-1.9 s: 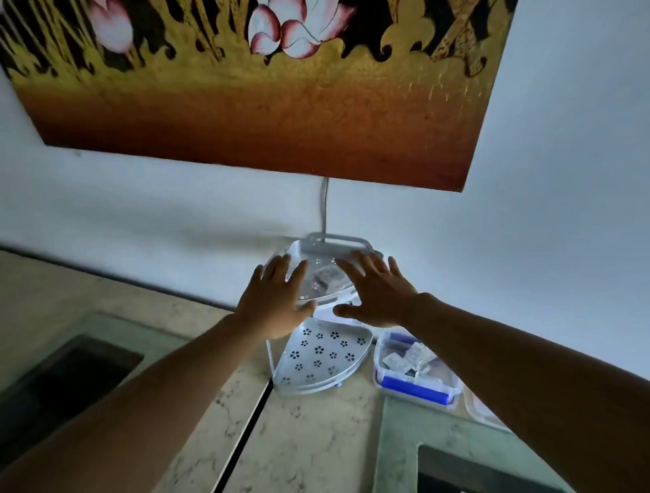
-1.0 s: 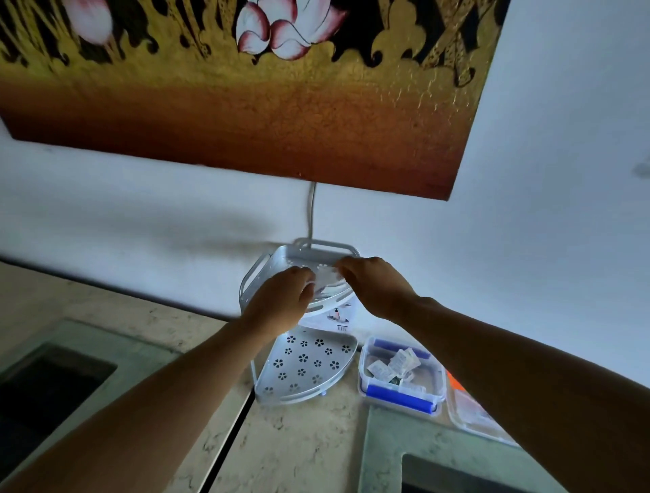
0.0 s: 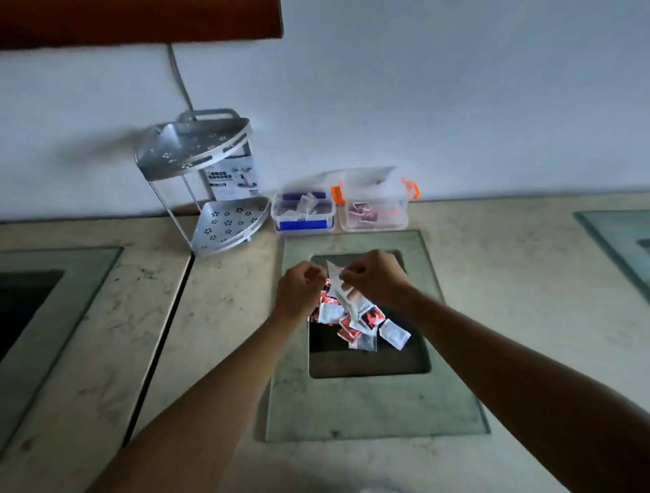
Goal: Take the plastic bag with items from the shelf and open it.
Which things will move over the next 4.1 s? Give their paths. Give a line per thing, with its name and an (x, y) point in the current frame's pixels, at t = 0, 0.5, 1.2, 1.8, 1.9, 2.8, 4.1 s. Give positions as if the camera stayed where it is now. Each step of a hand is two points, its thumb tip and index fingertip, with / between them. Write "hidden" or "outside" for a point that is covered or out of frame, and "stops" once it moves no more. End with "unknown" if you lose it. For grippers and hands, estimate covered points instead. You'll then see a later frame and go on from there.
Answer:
clear zip plastic bag: (342, 290) (365, 378) (362, 391) (364, 390) (365, 390) (369, 383) (361, 367)
left hand: (326, 279)/(327, 286) (361, 364)/(356, 367) (367, 377)/(363, 388) (364, 382)/(366, 387) (361, 382)/(363, 388) (358, 373)/(354, 378) (357, 388)/(353, 365)
right hand: (349, 281)/(349, 293) (361, 366)/(364, 379) (362, 387)/(366, 393) (370, 386)/(369, 392) (374, 383)/(372, 390) (389, 375)/(377, 375) (360, 366)/(364, 369)

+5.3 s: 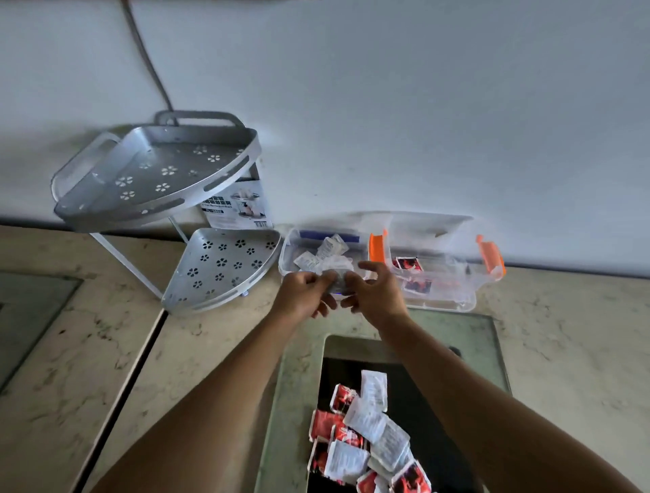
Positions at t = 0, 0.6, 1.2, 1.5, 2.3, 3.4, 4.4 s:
clear zip plastic bag: (338, 274) (325, 253) (330, 245) (331, 241) (356, 343) outside outside
left hand: (333, 270)/(331, 291) (322, 217)/(316, 241) (321, 220)/(320, 235) (318, 230)/(320, 236) (341, 371)/(340, 357) outside outside
right hand: (349, 272)/(355, 267) (344, 228)/(341, 237) (349, 219)/(343, 223) (346, 224)/(343, 214) (398, 371)/(392, 360) outside outside

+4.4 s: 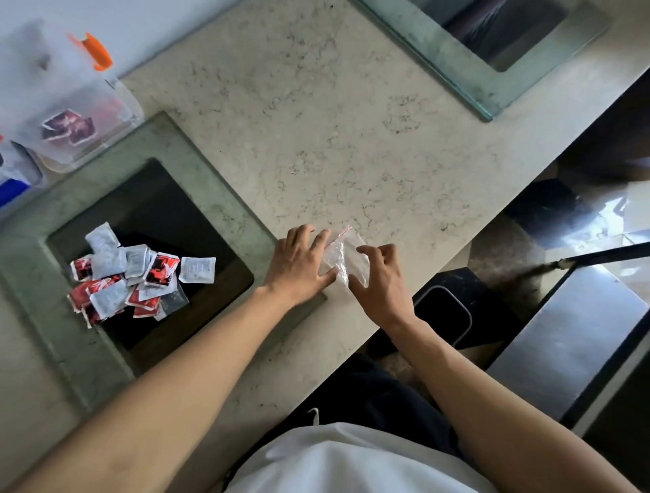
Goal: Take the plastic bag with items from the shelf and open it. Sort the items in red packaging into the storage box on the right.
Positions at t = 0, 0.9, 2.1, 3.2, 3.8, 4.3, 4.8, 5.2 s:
clear zip plastic bag: (345, 256) (328, 259) stops
red and black sachet: (160, 269) (160, 269) (164, 269) (127, 352) hidden hidden hidden hidden
red sachet: (143, 304) (143, 304) (143, 304) (138, 302) (121, 345) (121, 358) (116, 349) hidden
red sachet: hidden hidden hidden hidden (132, 304) (140, 304) (99, 315) (85, 360)
white sachet: (110, 299) (110, 299) (110, 299) (110, 299) (110, 299) (110, 299) (110, 299) (91, 306)
left hand: (336, 270)/(324, 231) (146, 361)/(113, 339) (147, 325)/(138, 313) (117, 353)/(122, 344) (105, 326)/(127, 324) (113, 350)/(109, 339) (97, 331)/(113, 327) (91, 355)/(93, 332)
right hand: (351, 277)/(361, 251) (167, 319)/(162, 294) (157, 279)/(157, 263) (133, 313)/(152, 302) (126, 354)/(129, 349) (153, 313)/(154, 297) (116, 321)/(116, 318) (99, 314)/(91, 306)

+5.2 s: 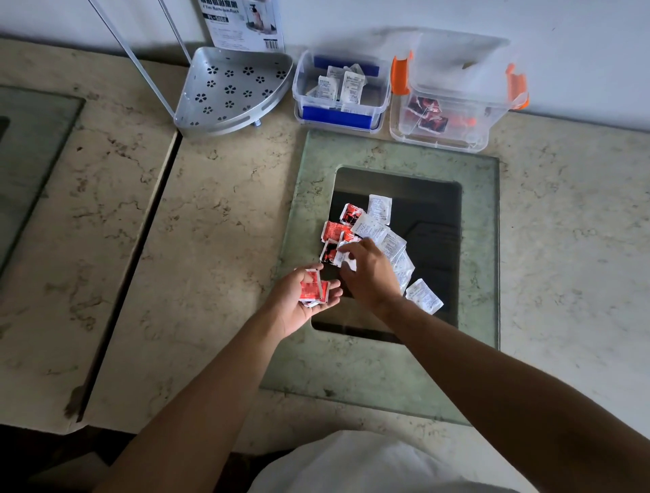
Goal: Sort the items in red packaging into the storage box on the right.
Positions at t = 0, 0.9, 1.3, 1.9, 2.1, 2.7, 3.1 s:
red and black sachet: (329, 253) (329, 253) (332, 255) (336, 257) (356, 239) (345, 221) (333, 214)
red sachet: (333, 232) (333, 232) (333, 232) (333, 232) (343, 233) (314, 247) (306, 259)
red and black sachet: (351, 215) (351, 215) (351, 215) (351, 215) (351, 215) (349, 217) (343, 197)
white sachet: (346, 254) (360, 285) stops
left hand: (315, 286)/(327, 270) (312, 264)/(320, 257) (324, 240)/(323, 246) (328, 235)/(323, 226) (344, 231)/(339, 222) (318, 246)/(311, 239) (305, 251)/(309, 241)
right hand: (346, 265)/(342, 251) (346, 253)/(352, 235) (328, 232)/(329, 240) (341, 258)/(350, 249) (358, 237)/(367, 229) (347, 226)/(351, 210) (336, 202)/(342, 206)

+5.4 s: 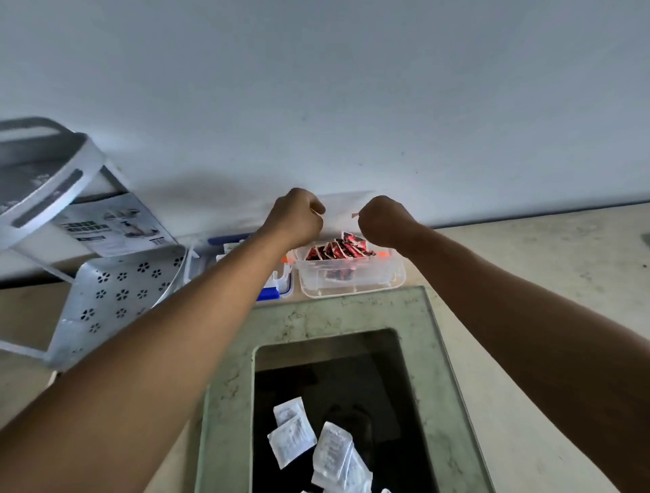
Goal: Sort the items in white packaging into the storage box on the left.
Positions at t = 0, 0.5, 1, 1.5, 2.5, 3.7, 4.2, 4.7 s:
white sachet: (333, 450) (333, 450) (333, 450) (333, 450) (322, 484) (343, 468) outside outside
left hand: (312, 219)/(323, 212) (282, 421)/(290, 419) outside outside outside outside outside outside
right hand: (369, 220)/(366, 226) (344, 416)/(333, 413) outside/(389, 483) outside outside outside/(358, 451) outside outside

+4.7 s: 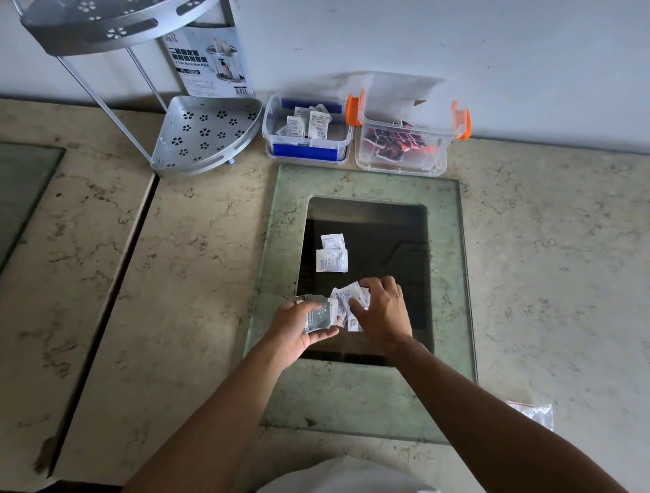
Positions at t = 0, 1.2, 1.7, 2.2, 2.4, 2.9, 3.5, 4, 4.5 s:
white sachet: hidden hidden hidden (337, 306) (339, 308) (306, 286) hidden hidden hidden
white sachet: (331, 260) (331, 260) (331, 260) (331, 260) (331, 260) (328, 259) (313, 257) stops
white sachet: (353, 298) (338, 303) (316, 314) hidden hidden hidden hidden hidden hidden
left hand: (322, 309)/(325, 306) (334, 319)/(329, 307) (313, 312)/(320, 307) (302, 300)/(301, 302) (300, 294)/(302, 299) (312, 291)/(311, 284) (311, 247)/(317, 252) (301, 256)/(310, 257) (321, 262)/(313, 262)
right hand: (351, 305)/(359, 292) (366, 303)/(363, 285) (344, 304)/(341, 295) (342, 318)/(343, 291) (340, 305)/(344, 294) (341, 264)/(337, 255) (316, 265)/(319, 260) (334, 247)/(339, 245) (330, 253)/(344, 239)

